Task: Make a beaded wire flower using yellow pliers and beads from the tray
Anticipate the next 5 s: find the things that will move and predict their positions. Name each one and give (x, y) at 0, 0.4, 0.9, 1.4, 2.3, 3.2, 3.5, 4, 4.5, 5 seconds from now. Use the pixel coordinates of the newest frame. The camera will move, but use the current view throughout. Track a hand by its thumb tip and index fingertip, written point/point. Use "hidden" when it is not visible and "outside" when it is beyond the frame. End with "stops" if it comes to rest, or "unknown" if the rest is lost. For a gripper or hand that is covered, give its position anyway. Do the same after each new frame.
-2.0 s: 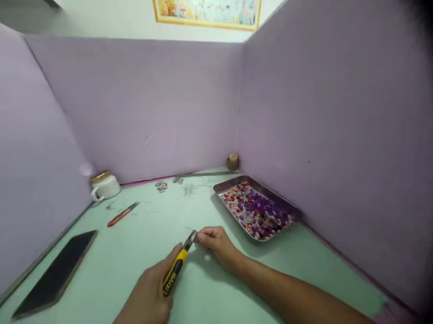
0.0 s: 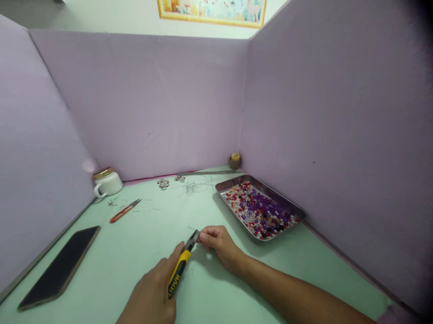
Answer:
left hand: (169, 292)/(186, 249) (171, 305)/(182, 288) (166, 308)/(191, 269) (167, 295)/(187, 245) (168, 298)/(189, 249) (174, 306)/(187, 285) (169, 295)/(187, 246) (172, 304)/(190, 279) (175, 306)/(187, 287) (171, 291)/(186, 244)

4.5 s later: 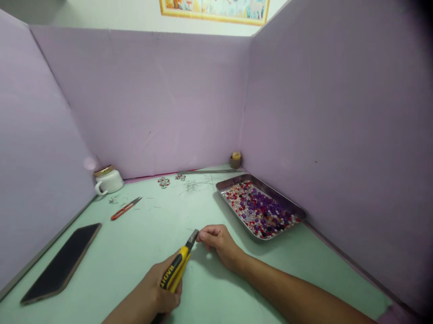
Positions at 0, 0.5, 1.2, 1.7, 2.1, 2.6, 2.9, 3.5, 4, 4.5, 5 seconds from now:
left hand: (174, 304)/(187, 285) (171, 288)/(186, 242) (178, 299)/(186, 279) (173, 298)/(194, 252) (172, 296)/(194, 254) (174, 301)/(190, 279) (169, 287)/(186, 242) (180, 300)/(189, 280) (166, 285)/(182, 239) (174, 294)/(192, 252) (179, 300)/(186, 281)

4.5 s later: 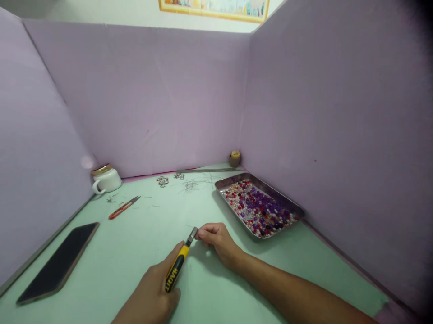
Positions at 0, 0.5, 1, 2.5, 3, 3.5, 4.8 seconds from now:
left hand: (173, 293)/(191, 251) (177, 298)/(185, 280) (169, 282)/(181, 238) (182, 295)/(187, 274) (177, 296)/(186, 279) (170, 283)/(181, 239) (170, 286)/(186, 241)

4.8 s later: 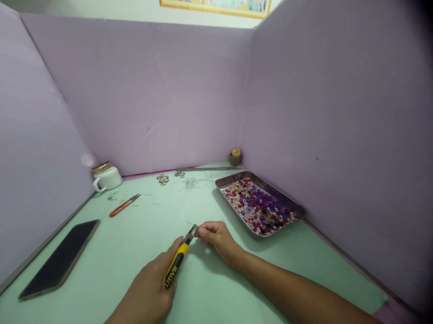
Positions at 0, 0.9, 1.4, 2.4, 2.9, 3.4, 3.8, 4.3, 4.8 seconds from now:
left hand: (170, 283)/(185, 239) (177, 296)/(187, 278) (169, 280)/(183, 238) (182, 291)/(185, 280) (178, 291)/(186, 277) (180, 291)/(183, 282) (178, 290)/(185, 278) (178, 292)/(186, 278) (169, 281)/(183, 239)

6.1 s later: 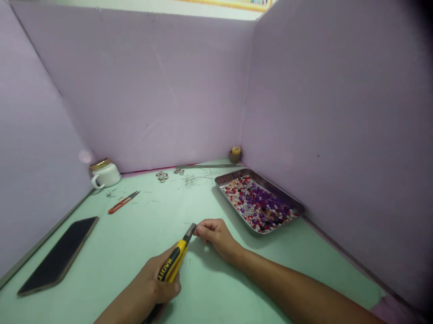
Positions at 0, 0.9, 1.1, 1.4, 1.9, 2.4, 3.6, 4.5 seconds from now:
left hand: (179, 290)/(187, 274) (183, 286)/(188, 270) (185, 283)/(187, 268) (180, 288)/(186, 272) (179, 290)/(182, 280) (179, 286)/(192, 266) (177, 287)/(188, 275) (179, 289)/(187, 276)

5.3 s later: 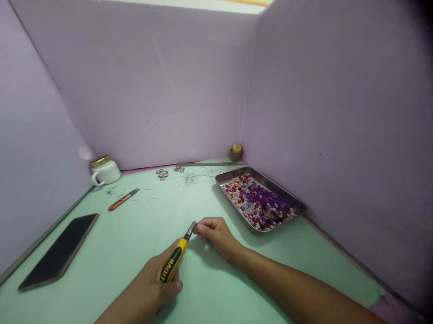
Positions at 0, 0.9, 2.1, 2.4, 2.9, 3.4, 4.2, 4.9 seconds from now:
left hand: (180, 286)/(190, 270) (173, 280)/(183, 234) (171, 274)/(181, 235) (173, 273)/(182, 235) (172, 273)/(181, 236) (172, 273)/(180, 236) (172, 276)/(184, 237) (181, 283)/(189, 267)

